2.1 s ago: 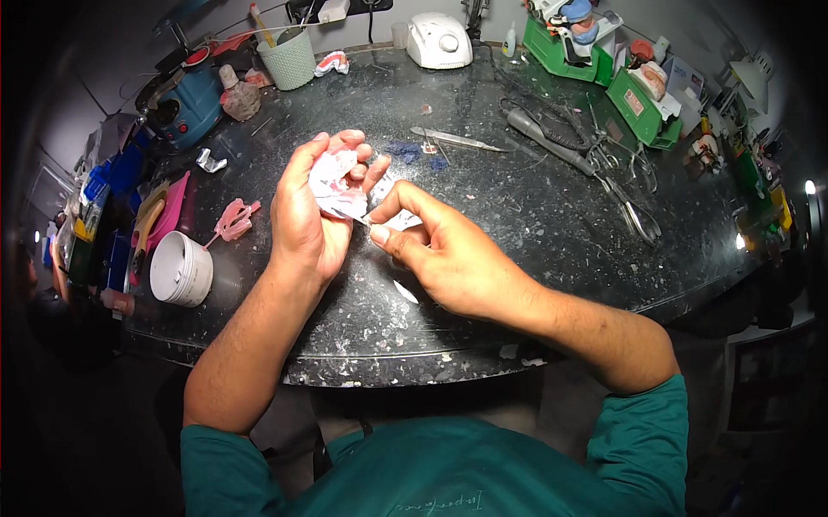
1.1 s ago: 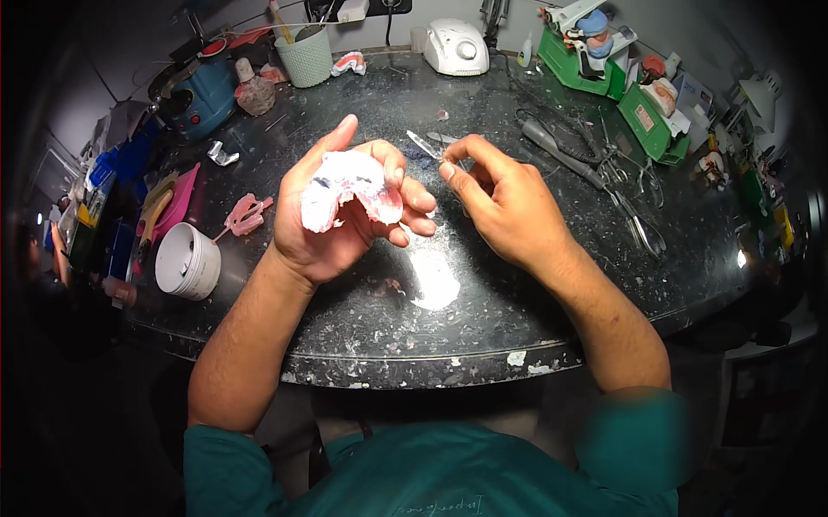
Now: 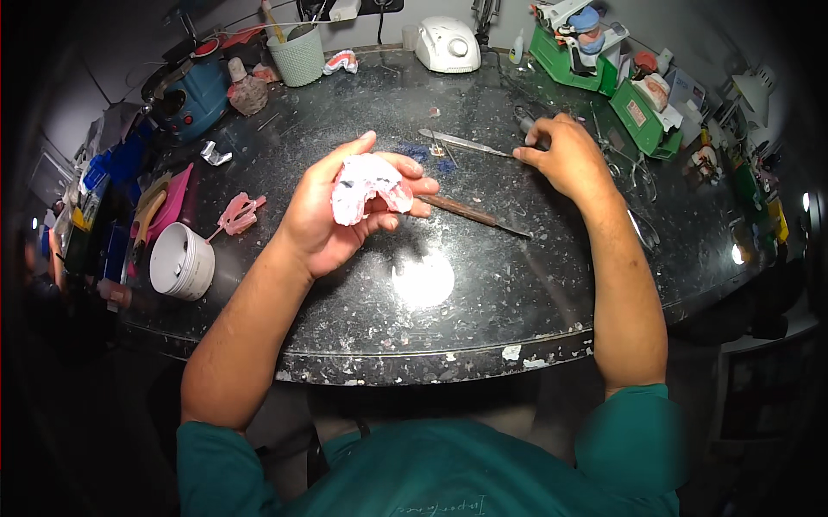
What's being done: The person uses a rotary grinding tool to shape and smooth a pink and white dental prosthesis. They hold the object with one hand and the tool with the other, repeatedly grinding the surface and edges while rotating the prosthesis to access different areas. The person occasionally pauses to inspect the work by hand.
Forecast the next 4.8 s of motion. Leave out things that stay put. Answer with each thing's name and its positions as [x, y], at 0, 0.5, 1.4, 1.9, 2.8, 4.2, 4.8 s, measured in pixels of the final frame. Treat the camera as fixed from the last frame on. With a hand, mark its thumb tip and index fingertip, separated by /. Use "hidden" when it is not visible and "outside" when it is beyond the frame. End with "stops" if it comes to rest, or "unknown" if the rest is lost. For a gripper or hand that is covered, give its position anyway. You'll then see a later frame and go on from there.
pink and white dental prosthesis: [369, 186] [356, 182] [351, 181] [355, 186] [369, 193] [361, 194] [360, 195]
gray rotary grinding handpiece: [533, 128] [543, 134] [551, 156] [552, 129] [472, 288] [462, 302] [470, 309]
left hand: [366, 125]/[416, 165] [332, 110]/[395, 158] [322, 105]/[385, 150] [319, 112]/[383, 154] [352, 123]/[380, 162] [344, 122]/[374, 166] [334, 121]/[372, 160]
right hand: [518, 154]/[540, 132] [548, 146]/[578, 140] [543, 150]/[564, 166] [511, 140]/[511, 121] [395, 266]/[403, 222] [384, 262]/[387, 225] [384, 266]/[386, 227]

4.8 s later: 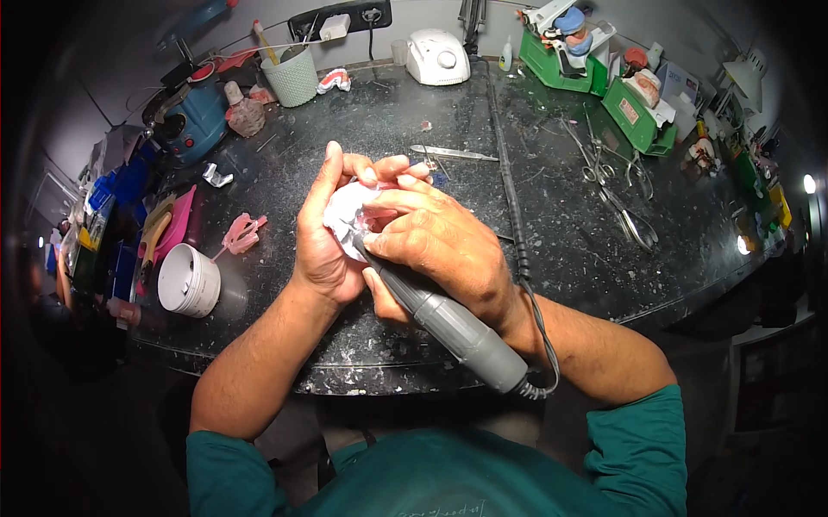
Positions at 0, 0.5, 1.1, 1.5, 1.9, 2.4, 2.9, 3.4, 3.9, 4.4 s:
pink and white dental prosthesis: [352, 213] [350, 212] [351, 214] [353, 214] [354, 215] [355, 206] [347, 189] [364, 119] [376, 127] [380, 131]
gray rotary grinding handpiece: [446, 319] [443, 318] [445, 318] [445, 315] [455, 316] [466, 301] [512, 231] [510, 250] stops
left hand: [324, 143]/[361, 179] [330, 145]/[360, 186] [323, 145]/[361, 181] [331, 144]/[366, 184] [325, 146]/[366, 185] [331, 149]/[362, 169] [331, 157]/[364, 153] [350, 157]/[345, 124] [364, 175]/[351, 138] [367, 180]/[351, 145]
right hand: [377, 280]/[375, 243] [378, 296]/[380, 243] [385, 273]/[375, 244] [386, 270]/[377, 242] [387, 269]/[381, 241] [398, 256]/[399, 219] [430, 199]/[453, 157] [436, 209]/[453, 172] [428, 212]/[453, 169] [437, 204]/[457, 165]

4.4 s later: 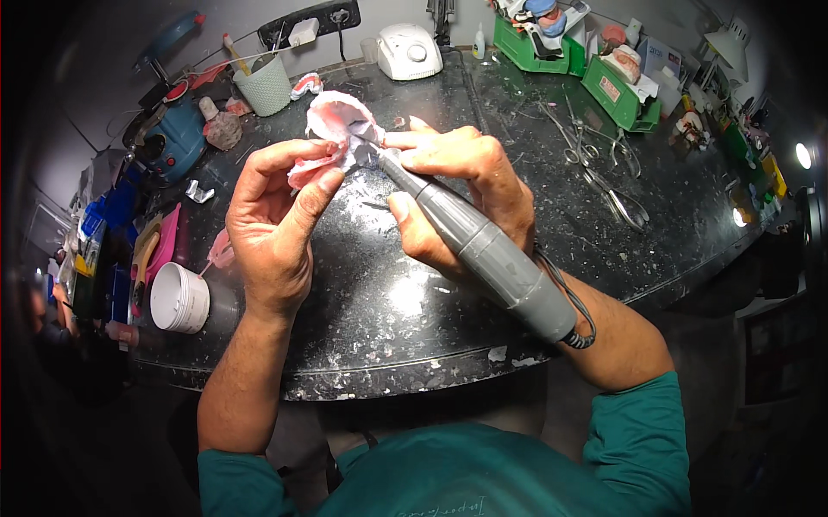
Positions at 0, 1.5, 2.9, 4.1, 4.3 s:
gray rotary grinding handpiece: [479, 243] [497, 232] [494, 217] [510, 221] [509, 220]
left hand: [331, 184]/[311, 151] [343, 192]/[322, 172] stops
right hand: [403, 201]/[415, 160] [395, 202]/[421, 150] [408, 187]/[415, 142] [409, 187]/[431, 146] [405, 188]/[429, 144]

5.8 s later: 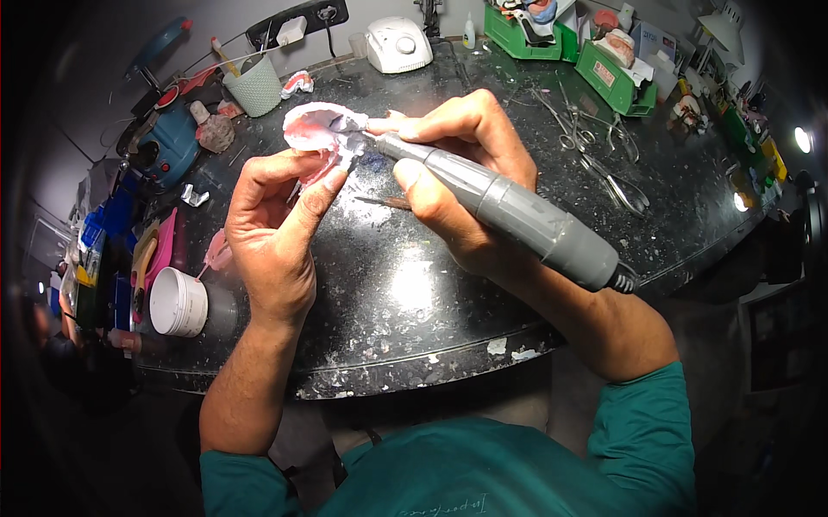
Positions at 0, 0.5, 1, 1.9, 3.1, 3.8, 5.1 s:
pink and white dental prosthesis: [325, 134] [325, 136] [314, 133] [299, 137] [315, 139] [314, 140] [321, 141]
gray rotary grinding handpiece: [503, 207] [494, 200] [500, 203] [506, 230] [511, 212] [509, 215] [500, 215]
left hand: [334, 185]/[312, 168] [334, 186]/[313, 169] [323, 186]/[295, 167] [320, 186]/[283, 176] [333, 201]/[296, 174] [331, 197]/[294, 176] [336, 199]/[302, 178]
right hand: [405, 173]/[413, 134] [399, 177]/[403, 131] [411, 177]/[418, 130] [408, 196]/[429, 134] [416, 184]/[427, 131] [414, 185]/[428, 127] [388, 193]/[407, 141]

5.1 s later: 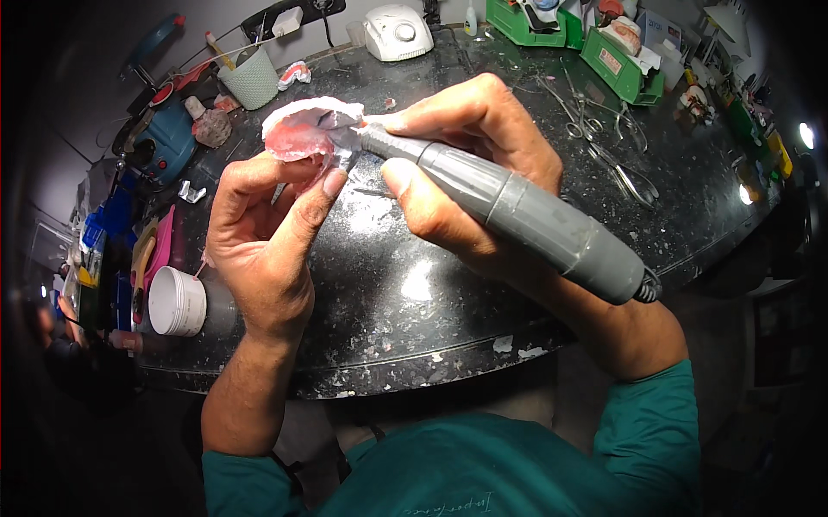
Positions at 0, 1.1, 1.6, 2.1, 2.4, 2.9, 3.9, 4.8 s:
gray rotary grinding handpiece: [507, 207] [524, 211] [516, 208] [511, 207] [517, 210] [518, 213] [501, 225] [504, 214]
right hand: [386, 185]/[405, 128] [401, 193]/[421, 129] [408, 180]/[420, 120] [390, 179]/[414, 126] [395, 182]/[422, 127] [411, 185]/[426, 124] [408, 186]/[416, 128] [407, 177]/[411, 126]

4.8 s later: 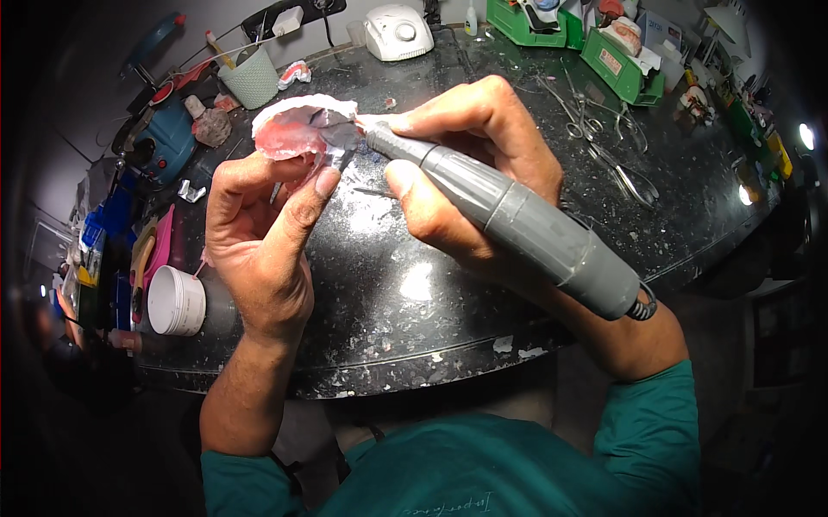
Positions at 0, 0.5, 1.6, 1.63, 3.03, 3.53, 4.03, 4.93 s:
pink and white dental prosthesis: [308, 129] [308, 130] [314, 132] [311, 132] [311, 132] [307, 135] [395, 236] [333, 146]
gray rotary grinding handpiece: [505, 213] [509, 213] [502, 208] [499, 208] [506, 199] [517, 205] [562, 145] [491, 239]
left hand: [327, 192]/[286, 169] [325, 191]/[284, 170] [331, 191]/[292, 172] [331, 191]/[293, 173] [332, 187]/[295, 179] [325, 181]/[288, 159] [366, 245]/[386, 206] [291, 167]/[293, 122]
right hand: [408, 176]/[412, 125] [409, 177]/[414, 125] [377, 197]/[395, 132] [378, 197]/[395, 131] [383, 182]/[402, 123] [400, 181]/[412, 118] [465, 98]/[467, 59] [378, 200]/[397, 142]

